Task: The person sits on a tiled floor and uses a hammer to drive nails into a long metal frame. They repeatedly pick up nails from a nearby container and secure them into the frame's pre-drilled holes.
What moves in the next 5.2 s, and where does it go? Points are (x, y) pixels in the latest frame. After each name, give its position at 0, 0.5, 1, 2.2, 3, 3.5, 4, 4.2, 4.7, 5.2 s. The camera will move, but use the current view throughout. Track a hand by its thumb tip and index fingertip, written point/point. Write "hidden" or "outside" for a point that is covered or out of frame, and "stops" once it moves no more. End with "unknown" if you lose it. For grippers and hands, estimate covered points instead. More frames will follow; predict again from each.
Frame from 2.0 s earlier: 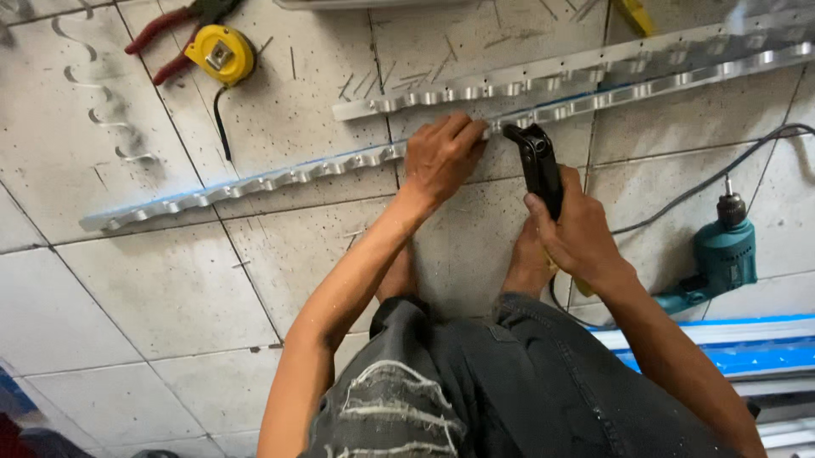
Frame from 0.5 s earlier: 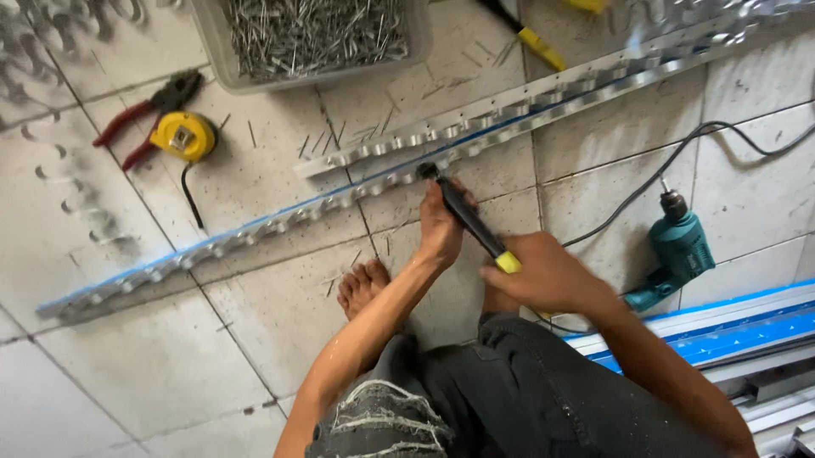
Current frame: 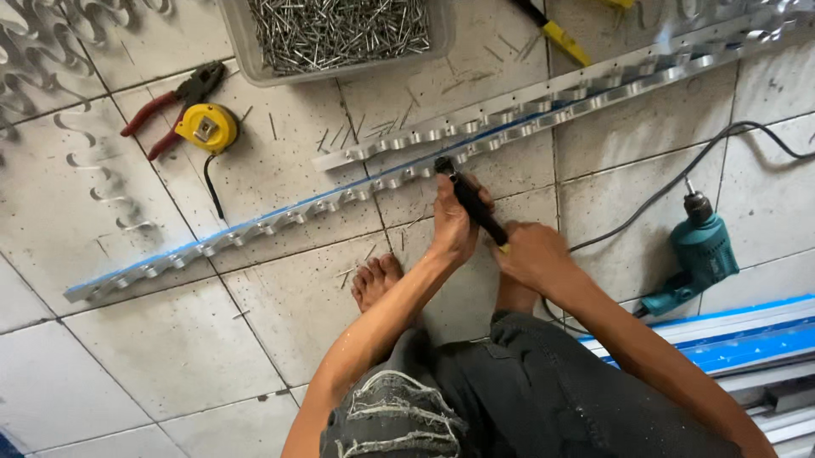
black hand riveter with yellow grips: (483, 216) (483, 217) (483, 215) (440, 250) (425, 255) (487, 251) (528, 196) (520, 198) (482, 209) (499, 225)
long wavy aluminium rail with blue film: (423, 168) (423, 168) (423, 168) (423, 168) (423, 168) (423, 168) (432, 168) (424, 169) (396, 183) (396, 183)
small silver rivet: hidden hidden hidden outside (470, 227) (438, 230) (473, 152) (469, 159) hidden hidden
left hand: (438, 175)/(478, 191) (439, 175)/(477, 191) (433, 168)/(480, 175) (453, 273)/(416, 264) (444, 271)/(425, 252) (514, 267)/(484, 212) (465, 162)/(467, 151) (463, 159)/(467, 153) (453, 158)/(486, 172) (451, 167)/(486, 181)
right hand: (495, 260)/(512, 257) (484, 252)/(501, 249) (487, 250)/(497, 243) outside (471, 213)/(469, 210) (473, 303)/(482, 213) (517, 218)/(535, 197) (508, 214)/(524, 193) (478, 237)/(490, 167) (499, 254)/(523, 259)

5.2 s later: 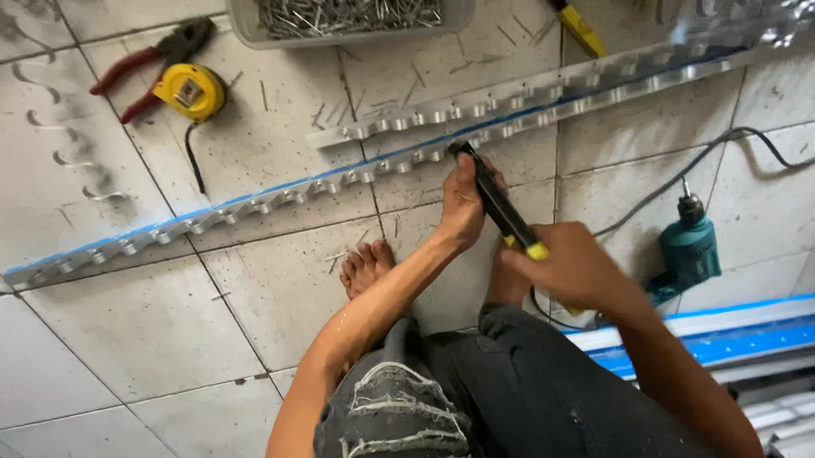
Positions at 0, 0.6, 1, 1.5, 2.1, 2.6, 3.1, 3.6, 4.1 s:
black hand riveter with yellow grips: (503, 214) (504, 214) (501, 204) (505, 198) (444, 194) (421, 226) (413, 244) (485, 243) (545, 201)
long wavy aluminium rail with blue film: (392, 162) (392, 162) (392, 162) (392, 162) (392, 162) (392, 162) (392, 162) (392, 162) (412, 160)
small silver rivet: hidden hidden hidden hidden hidden outside (459, 212) (427, 230) (495, 144)
left hand: (459, 150)/(493, 167) (461, 152)/(491, 173) (456, 147)/(491, 172) (437, 143)/(499, 155) (463, 207)/(452, 199) (441, 242)/(409, 234) (443, 258)/(419, 241) (510, 255)/(477, 207) (477, 149)/(481, 139)
right hand: (501, 243)/(524, 250) (502, 250)/(518, 255) (511, 253)/(523, 246) (497, 232)/(507, 229) (454, 45)/(456, 25) outside (458, 200)/(460, 194) (467, 275)/(477, 207) (527, 220)/(550, 204)

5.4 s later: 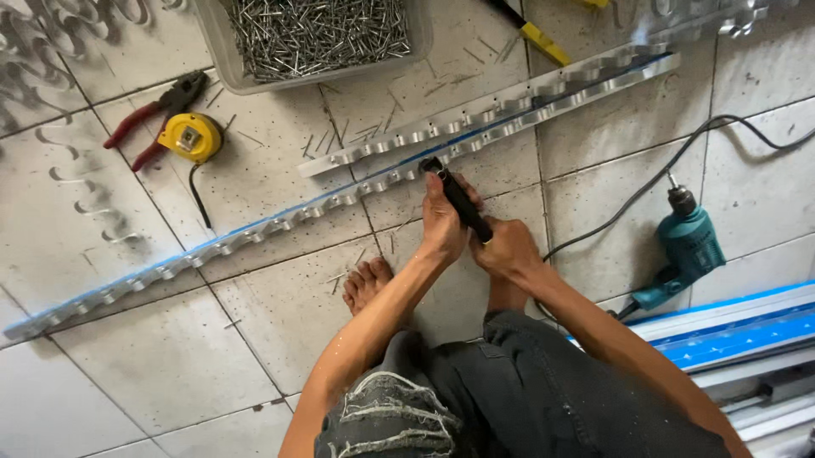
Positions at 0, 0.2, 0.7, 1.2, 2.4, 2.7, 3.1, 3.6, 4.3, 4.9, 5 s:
black hand riveter with yellow grips: (472, 219) (480, 220) (482, 231) (477, 223) (416, 214) (412, 250) (394, 237) (418, 257) (502, 248) (513, 196) (515, 196)
small silver rivet: hidden hidden hidden hidden hidden (357, 23) (397, 77) (472, 221) (443, 212) (458, 152) (459, 153)
left hand: (428, 174)/(466, 188) (430, 174)/(467, 189) (428, 176)/(468, 190) (426, 173)/(467, 190) (433, 236)/(427, 213) (431, 266)/(395, 257) (417, 248)/(395, 236) (439, 268)/(424, 257) (522, 254)/(501, 217) (451, 158)/(453, 151) (453, 159)/(454, 151)
right hand: (480, 243)/(487, 239) (484, 267)/(502, 247) (478, 266)/(505, 252) (491, 258)/(502, 257) (361, 45)/(361, 19) (375, 29)/(376, 27) (401, 76)/(401, 69) (483, 211)/(473, 208) (489, 278)/(478, 259) (506, 209)/(518, 186) (507, 208)/(518, 185)

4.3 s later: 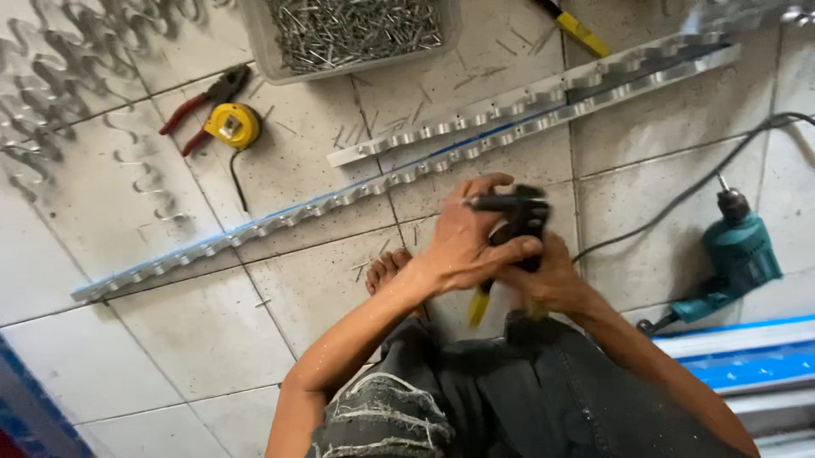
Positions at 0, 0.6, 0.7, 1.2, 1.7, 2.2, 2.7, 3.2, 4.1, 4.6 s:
black hand riveter with yellow grips: (520, 242) (537, 191) (539, 191) (484, 204) (493, 213) (494, 209) (493, 216) (493, 214) (436, 186) (439, 247)
long wavy aluminium rail with blue film: (410, 172) (396, 178) (396, 180) (353, 194) stops
small silver rivet: (462, 202) (483, 144) (484, 145) hidden hidden hidden hidden hidden hidden hidden
left hand: (537, 247)/(520, 210) (476, 151)/(477, 143) (478, 152)/(479, 143) (446, 205)/(440, 193) (448, 167)/(487, 181) (444, 165)/(482, 181) (441, 169)/(482, 183) (443, 169)/(483, 184) (448, 204)/(441, 192) (451, 273)/(419, 263)
right hand: (507, 272)/(496, 252) (529, 204)/(543, 181) (530, 203)/(544, 180) (483, 217)/(494, 152) (496, 236)/(510, 238) (495, 245)/(510, 236) (481, 261)/(514, 233) (499, 268)/(525, 247) (474, 233)/(500, 255) outside

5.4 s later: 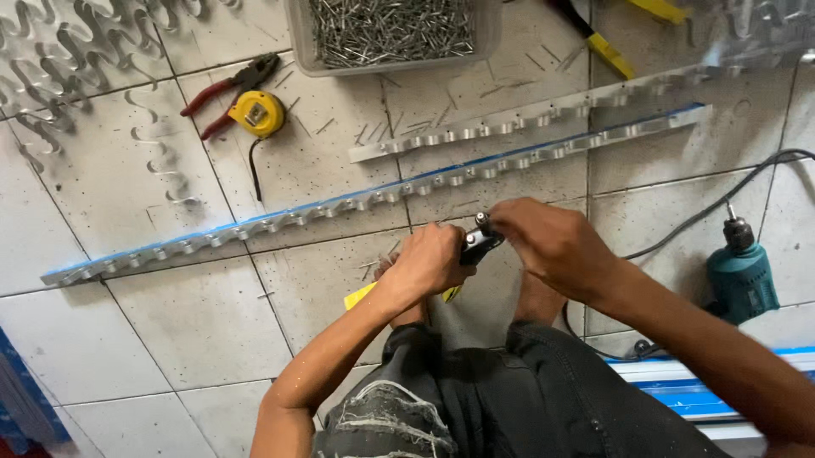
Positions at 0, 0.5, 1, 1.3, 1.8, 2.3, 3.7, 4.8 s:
black hand riveter with yellow grips: (452, 256) (459, 263) (553, 254) (553, 215) (519, 204) (511, 224) (514, 217) (509, 227)
long wavy aluminium rail with blue film: (379, 193) (379, 193) (379, 193) (376, 197) (359, 196) (359, 214) stops
small silver rivet: (485, 218) (508, 227) (492, 197) (502, 165) hidden hidden hidden hidden
left hand: (474, 273)/(454, 255) (476, 277)/(462, 258) (532, 249)/(519, 207) (494, 177)/(495, 162) (474, 167)/(476, 160) (475, 174)/(510, 192) (472, 174)/(504, 194) (505, 197)/(523, 214)
right hand: (499, 222)/(493, 216) (512, 226)/(510, 222) (519, 274)/(519, 254) (538, 227)/(554, 204) (519, 216)/(527, 179) (510, 260)/(533, 206) (508, 255)/(520, 247) (504, 264)/(527, 278)

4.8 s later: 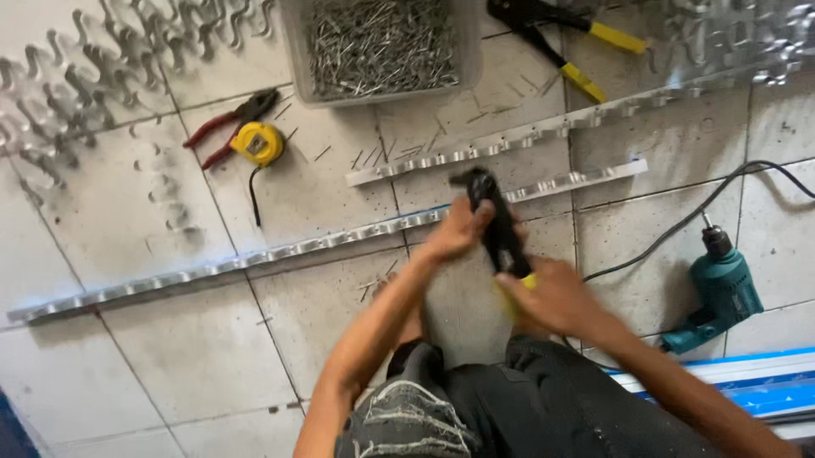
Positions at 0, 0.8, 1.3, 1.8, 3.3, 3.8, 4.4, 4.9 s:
black hand riveter with yellow grips: (503, 239) (461, 272) (445, 268) (447, 276) (521, 232) (499, 229) (509, 236) (509, 243)
long wavy aluminium rail with blue film: (339, 238) (339, 238) (339, 238) (339, 238) (351, 224) (329, 219) stops
small silver rivet: hidden (405, 12) (486, 225) (501, 237) hidden hidden hidden hidden
left hand: (498, 210)/(516, 226) (469, 291)/(442, 282) (465, 282)/(448, 267) (468, 283)/(452, 272) (469, 200)/(473, 195) (466, 194)/(501, 206) stops
right hand: (501, 275)/(524, 288) (435, 34)/(411, 22) (496, 218)/(484, 208) (506, 229)/(490, 222) (517, 250)/(525, 220) (502, 264)/(516, 195) (510, 283)/(523, 272) (521, 273)/(537, 278)

